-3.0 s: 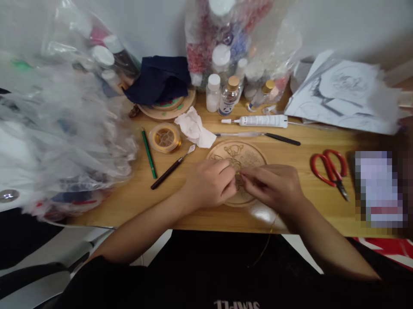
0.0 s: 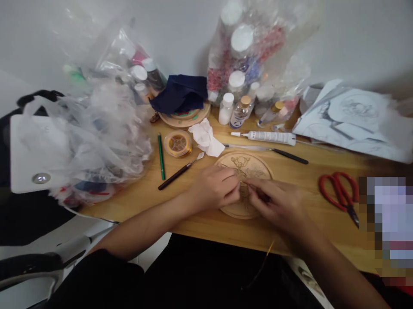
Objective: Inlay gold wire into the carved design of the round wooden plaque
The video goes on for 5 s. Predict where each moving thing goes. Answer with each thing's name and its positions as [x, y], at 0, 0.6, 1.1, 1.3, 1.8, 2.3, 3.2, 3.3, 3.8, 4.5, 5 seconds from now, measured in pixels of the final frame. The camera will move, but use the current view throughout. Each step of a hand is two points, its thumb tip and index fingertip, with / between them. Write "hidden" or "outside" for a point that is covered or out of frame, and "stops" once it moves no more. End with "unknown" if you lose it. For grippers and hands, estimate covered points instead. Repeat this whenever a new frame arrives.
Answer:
thin gold wire strand: [273, 242] [280, 232] [276, 228] [276, 227] [276, 226] [270, 227] [269, 205] [270, 207] [266, 224] [260, 219] [259, 219]
left hand: [238, 182]/[232, 189] [238, 182]/[233, 189] [243, 183]/[236, 186] [241, 183]/[236, 187] [240, 182]/[233, 187] [238, 182]/[232, 183] [230, 167]/[231, 176] [232, 169]/[232, 177] [233, 169]/[228, 176] [237, 174]/[231, 182] [238, 177]/[231, 182]
right hand: [251, 186]/[244, 184] [254, 189]/[247, 187] [249, 186]/[245, 184] [249, 186]/[244, 185] [251, 186]/[246, 185] [232, 187]/[232, 187] unknown

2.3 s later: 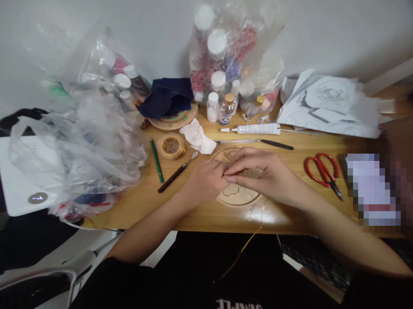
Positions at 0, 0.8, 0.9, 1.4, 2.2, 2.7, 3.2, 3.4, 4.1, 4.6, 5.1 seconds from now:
thin gold wire strand: [263, 210] [261, 191] [263, 192] [260, 208] [254, 204] [252, 205] [250, 203] [249, 206] [260, 199] [267, 201] [261, 196]
left hand: [232, 174]/[227, 177] [223, 162]/[225, 170] [225, 164]/[226, 171] [226, 163]/[223, 170] [231, 168]/[226, 176] [231, 170]/[226, 176] [231, 170]/[226, 178] [233, 172]/[226, 178] [221, 161]/[225, 164] [225, 164]/[230, 166] [224, 162]/[223, 164]

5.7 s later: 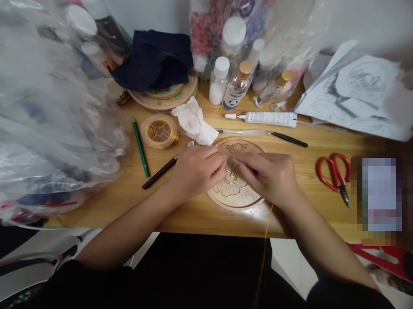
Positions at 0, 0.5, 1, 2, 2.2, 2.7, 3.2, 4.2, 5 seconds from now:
thin gold wire strand: [271, 209] [272, 214] [279, 225] [275, 229] [274, 226] [276, 223] [277, 223] [261, 234] [273, 229]
left hand: [222, 159]/[218, 167] [224, 161]/[218, 170] [222, 161]/[219, 169] [223, 166]/[217, 176] [224, 164]/[216, 174] [223, 164]/[215, 177] [228, 167]/[222, 171] [228, 161]/[221, 164] [226, 165]/[220, 175]
right hand: [237, 161]/[227, 153] [234, 164]/[228, 161] [234, 162]/[230, 161] [237, 165]/[232, 165] [235, 165]/[227, 159] [235, 166]/[227, 161] [241, 166]/[232, 161] [236, 164]/[233, 153] [239, 166]/[231, 162]

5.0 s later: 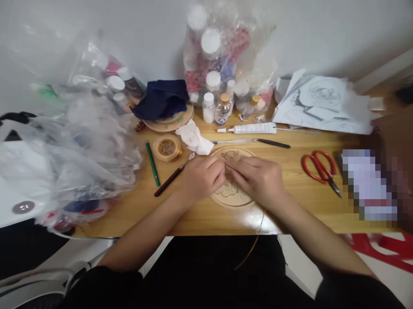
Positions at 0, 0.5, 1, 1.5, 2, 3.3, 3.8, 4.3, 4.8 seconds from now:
thin gold wire strand: [264, 215] [262, 214] [269, 220] [274, 221] [274, 220] [275, 213] [277, 217] [276, 216] [272, 217]
right hand: [230, 166]/[225, 164] [232, 166]/[225, 163] [230, 168]/[225, 166] [228, 172]/[228, 173] [229, 171]/[228, 173] [230, 169]/[227, 169] [230, 168]/[229, 171] [230, 167]/[224, 165] [230, 168]/[227, 171]

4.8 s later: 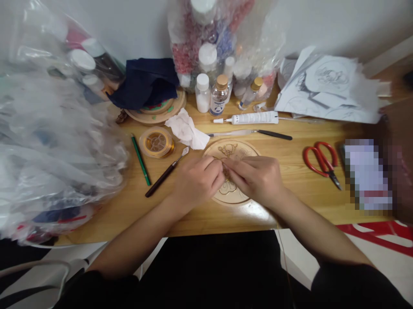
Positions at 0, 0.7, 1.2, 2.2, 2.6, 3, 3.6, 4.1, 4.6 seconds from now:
thin gold wire strand: [276, 219] [273, 213] [273, 208] [278, 212] [282, 215] [268, 206] [270, 194] [289, 193] [272, 168]
left hand: [217, 166]/[215, 178] [216, 164]/[216, 170] [220, 162]/[220, 164] [228, 159]/[228, 163] [228, 148]/[230, 153] [220, 146]/[222, 151] [208, 159]/[201, 162] [215, 174]/[210, 171] [204, 160]/[205, 162]
right hand: [228, 165]/[225, 168] [231, 165]/[227, 164] [234, 164]/[224, 159] [234, 164]/[226, 161] [238, 158]/[232, 159] [232, 157]/[224, 154] [239, 164]/[233, 165] [249, 169]/[247, 170] [278, 169]/[267, 172]

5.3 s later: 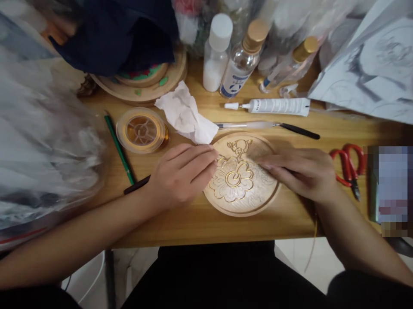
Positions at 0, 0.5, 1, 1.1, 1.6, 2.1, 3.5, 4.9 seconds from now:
thin gold wire strand: [315, 206] [306, 206] [311, 209] [315, 210] [327, 236] [310, 219] [308, 217] [318, 211]
left hand: [211, 168]/[216, 168] [213, 171]/[217, 170] [213, 169]/[222, 160] [213, 171]/[223, 157] [214, 174]/[229, 163] [213, 172]/[222, 167] [221, 175]/[221, 175] [221, 183]/[222, 176]
right hand: [266, 166]/[253, 168] [263, 166]/[250, 166] [265, 164]/[258, 163] [267, 162]/[262, 161] [277, 175]/[272, 175] [264, 173]/[262, 174] [262, 172]/[257, 173] [309, 137]/[300, 130]

